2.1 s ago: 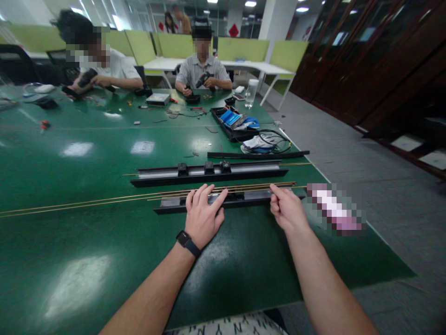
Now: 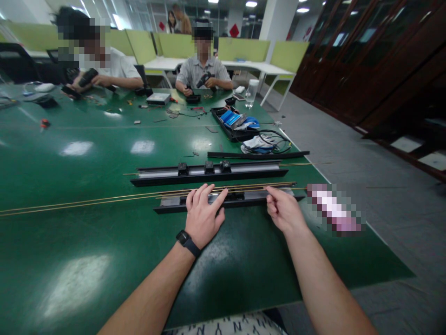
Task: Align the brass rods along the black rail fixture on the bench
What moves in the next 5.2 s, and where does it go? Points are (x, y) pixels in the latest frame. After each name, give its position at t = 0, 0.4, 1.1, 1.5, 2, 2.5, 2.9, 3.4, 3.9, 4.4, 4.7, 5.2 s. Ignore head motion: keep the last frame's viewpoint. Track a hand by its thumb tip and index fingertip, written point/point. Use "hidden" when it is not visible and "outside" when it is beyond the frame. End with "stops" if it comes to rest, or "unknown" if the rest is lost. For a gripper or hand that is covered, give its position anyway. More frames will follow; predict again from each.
right hand: (267, 186)/(270, 191) (270, 183)/(276, 193) (269, 185)/(272, 192) (267, 184)/(274, 192) (271, 183)/(274, 191) (268, 185)/(275, 194) (272, 183)/(279, 192) (273, 183)/(277, 191) (267, 185)/(269, 190) (273, 182)/(278, 190) stops

